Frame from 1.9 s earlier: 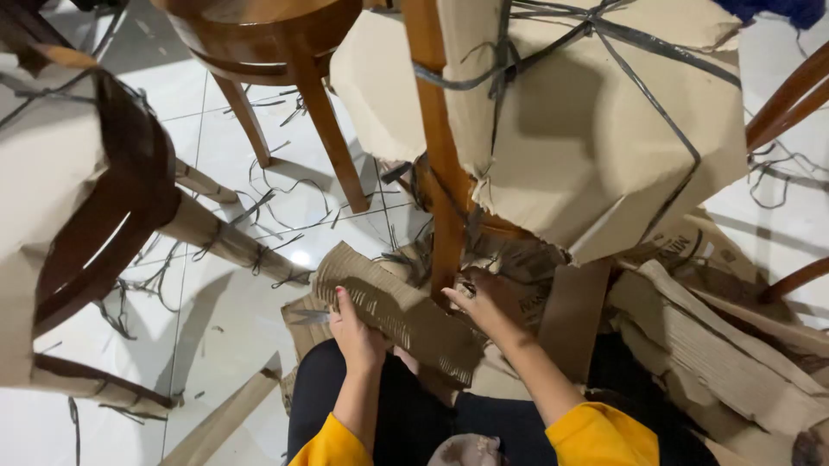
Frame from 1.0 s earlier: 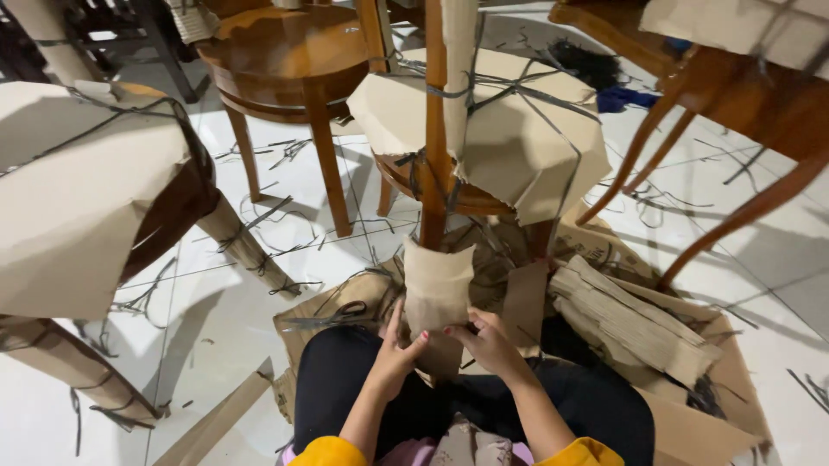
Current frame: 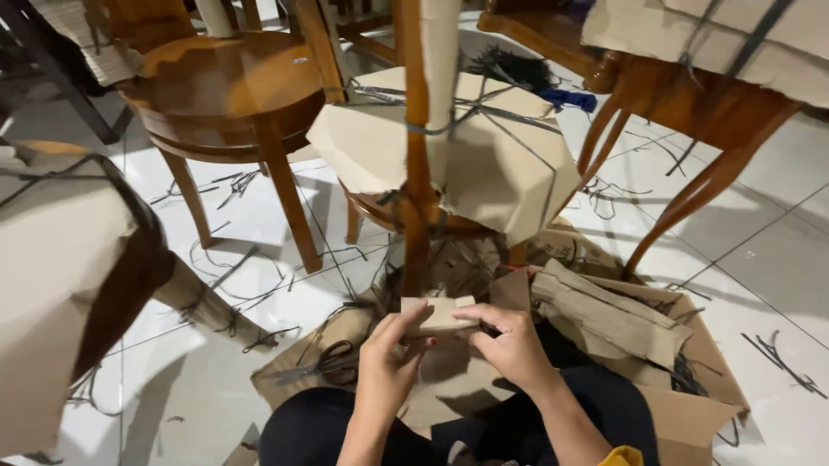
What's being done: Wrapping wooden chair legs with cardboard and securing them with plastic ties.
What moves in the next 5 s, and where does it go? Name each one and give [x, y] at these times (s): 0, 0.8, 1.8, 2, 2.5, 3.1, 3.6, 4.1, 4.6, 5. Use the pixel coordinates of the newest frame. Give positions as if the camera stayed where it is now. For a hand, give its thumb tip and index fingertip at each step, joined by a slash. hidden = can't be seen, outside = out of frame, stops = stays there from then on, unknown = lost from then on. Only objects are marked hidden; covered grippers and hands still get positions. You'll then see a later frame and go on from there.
brown corrugated cardboard piece: [438, 321] [417, 271] [412, 280] [407, 279] [413, 277] [418, 270] [418, 265] [416, 264] [416, 261] [419, 279]
black plastic tie: hidden hidden hidden [415, 294] [420, 277] hidden hidden hidden hidden hidden
left hand: [431, 340]/[431, 305] [407, 261]/[404, 251] [399, 254]/[384, 242] [402, 256]/[394, 244] [396, 251]/[390, 249] [426, 268]/[403, 257] [426, 265]/[402, 254] [428, 260]/[399, 254] [402, 265]/[404, 266] [400, 260]/[394, 259]
right hand: [468, 332]/[451, 314] [448, 270]/[450, 263] [434, 274]/[446, 265] [424, 279]/[432, 264] [424, 263]/[430, 262] [434, 251]/[443, 271] [483, 292]/[482, 298] [462, 267]/[463, 273] [406, 260]/[428, 249] [435, 272]/[453, 282]

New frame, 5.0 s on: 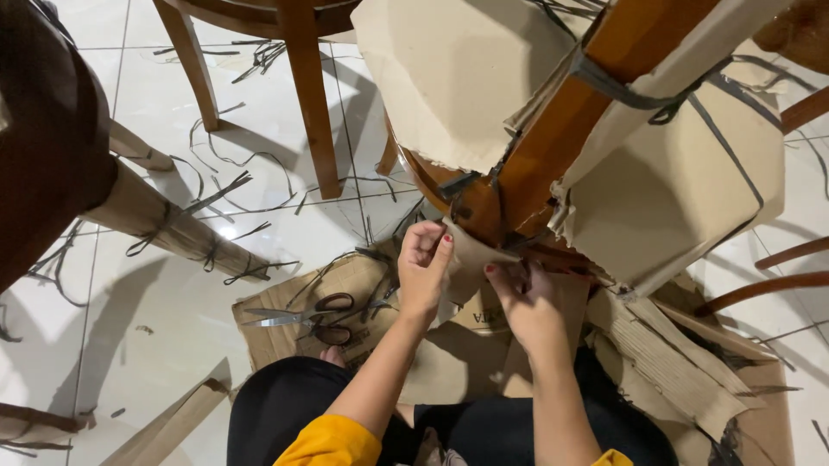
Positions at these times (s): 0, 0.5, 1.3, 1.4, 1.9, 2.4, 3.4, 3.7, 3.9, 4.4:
brown corrugated cardboard piece: [464, 265] [463, 259] [454, 259] [451, 268] [449, 271] [446, 280] [456, 257] [465, 248] [465, 241] [464, 250]
black plastic tie: hidden hidden hidden hidden [410, 249] [426, 253] [462, 270] [494, 282] [505, 274] [494, 285]
left hand: [446, 233]/[438, 227] [472, 262]/[433, 243] [445, 224]/[453, 213] [441, 219]/[453, 203] [444, 238]/[440, 237] [420, 256]/[431, 272] [469, 284]/[467, 282] [499, 278]/[488, 277] [496, 259]/[474, 280] [494, 282]/[500, 272]
right hand: [489, 266]/[506, 281] [536, 273]/[523, 274] [444, 252]/[450, 249] [438, 250]/[444, 234] [441, 255]/[458, 228] [450, 253]/[465, 232] [468, 262]/[502, 247] [499, 273]/[502, 264] [519, 287]/[513, 271] [447, 301]/[444, 295]

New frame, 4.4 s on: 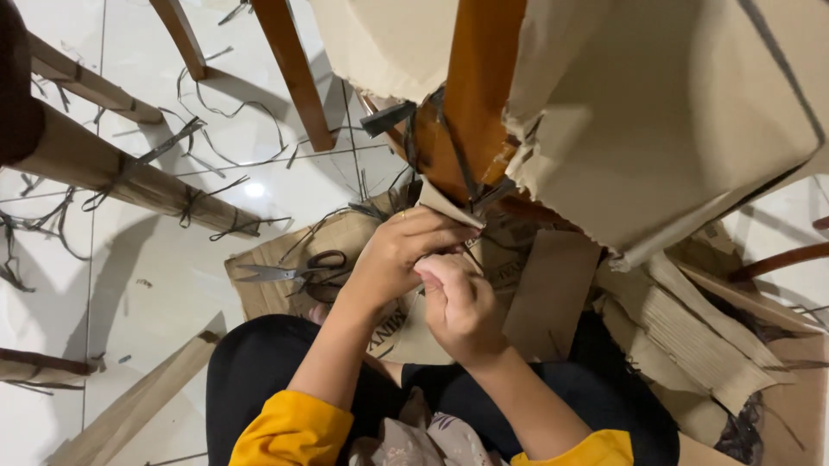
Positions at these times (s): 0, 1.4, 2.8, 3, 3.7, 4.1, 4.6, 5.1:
brown corrugated cardboard piece: [444, 210] [424, 216] stops
black plastic tie: [466, 251] [441, 228] [426, 212] [429, 212] [436, 223] [438, 208] [447, 226] [438, 208]
left hand: [465, 248]/[473, 236] [411, 234]/[418, 235] [401, 200]/[408, 206] [403, 197]/[410, 201] [432, 225]/[429, 224] [424, 201]/[423, 205] [429, 219]/[429, 225] [431, 215]/[434, 215]
right hand: [414, 267]/[412, 260] [467, 247]/[455, 249] [495, 275]/[492, 249] [484, 216]/[473, 215] [454, 215]/[462, 227] [445, 196]/[443, 203] [425, 254]/[428, 252] [443, 223]/[440, 224]

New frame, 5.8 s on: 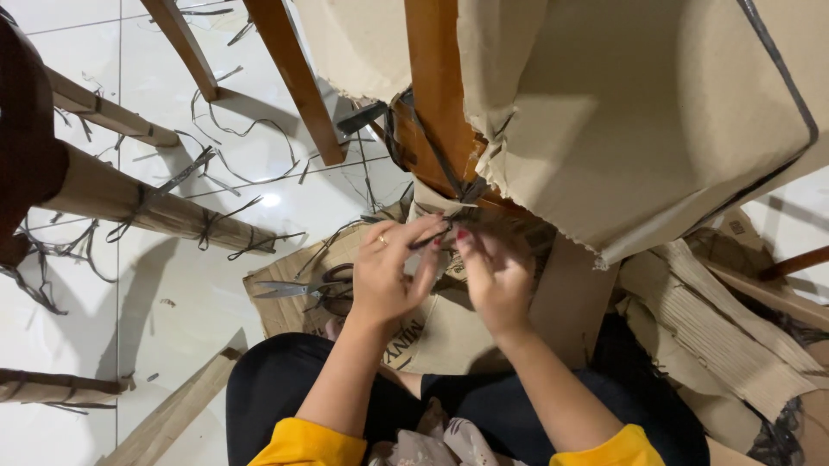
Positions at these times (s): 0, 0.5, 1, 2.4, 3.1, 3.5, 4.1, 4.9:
black plastic tie: [449, 223] [450, 228] [444, 226] [431, 217] stops
left hand: [434, 243]/[437, 229] [434, 242]/[410, 201] [434, 239]/[414, 221] [479, 397]/[477, 386] [469, 403]/[478, 375] [500, 397]/[527, 370] [609, 374]/[605, 356] [664, 379]/[640, 327]
right hand: [461, 250]/[455, 250] [452, 227]/[445, 224] [446, 243]/[452, 229] [454, 352]/[448, 337] [568, 360]/[574, 361] [553, 347]/[556, 350] [580, 301]/[576, 309] [715, 388]/[713, 378]

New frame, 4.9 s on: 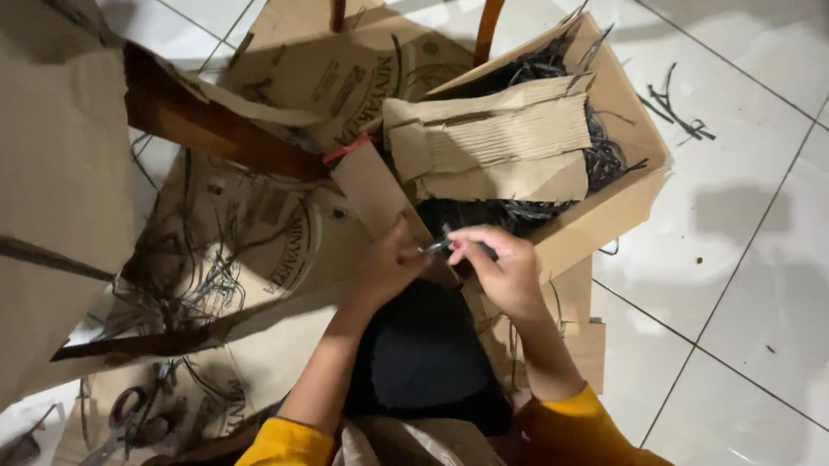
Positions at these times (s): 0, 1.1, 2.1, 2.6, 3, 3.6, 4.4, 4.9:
black plastic tie: [438, 246] [253, 353] [190, 375] [212, 305] hidden hidden [166, 358] [163, 358]
left hand: [435, 257]/[405, 217] [229, 391]/[240, 391] [124, 426]/[145, 419] [122, 366]/[54, 337] [131, 344]/[81, 323] [59, 319]/[78, 283] [142, 359]/[155, 353] [140, 335]/[152, 324]
right hand: [457, 243]/[446, 240] [266, 277]/[260, 273] [240, 339]/[246, 323] [282, 284]/[293, 252] [197, 283]/[200, 275] [196, 266]/[201, 263] [202, 348]/[196, 344] [177, 380]/[168, 373]

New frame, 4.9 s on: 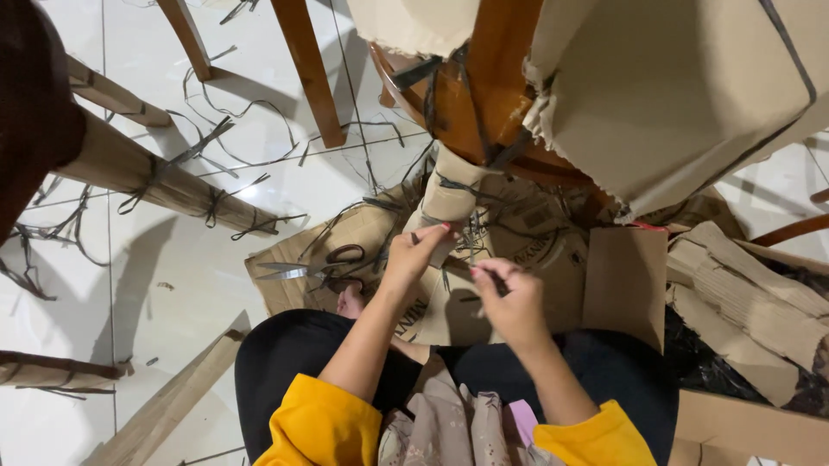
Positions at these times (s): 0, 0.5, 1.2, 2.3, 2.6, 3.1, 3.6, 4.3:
black plastic tie: [459, 252] [447, 249] [443, 233] [448, 232] [442, 218] [440, 220] [452, 224] [442, 222]
left hand: [455, 227]/[452, 226] [455, 234]/[458, 234] [449, 244]/[452, 238] [434, 225]/[440, 245] [398, 209]/[411, 219] [393, 198]/[402, 209] [439, 224]/[435, 226] [438, 220]/[437, 218]
right hand: [469, 274]/[470, 265] [437, 278]/[439, 274] [451, 233]/[452, 231] [472, 241]/[473, 238] [488, 233]/[489, 234] [473, 239]/[468, 236] [463, 223]/[465, 226] [446, 224]/[454, 222]

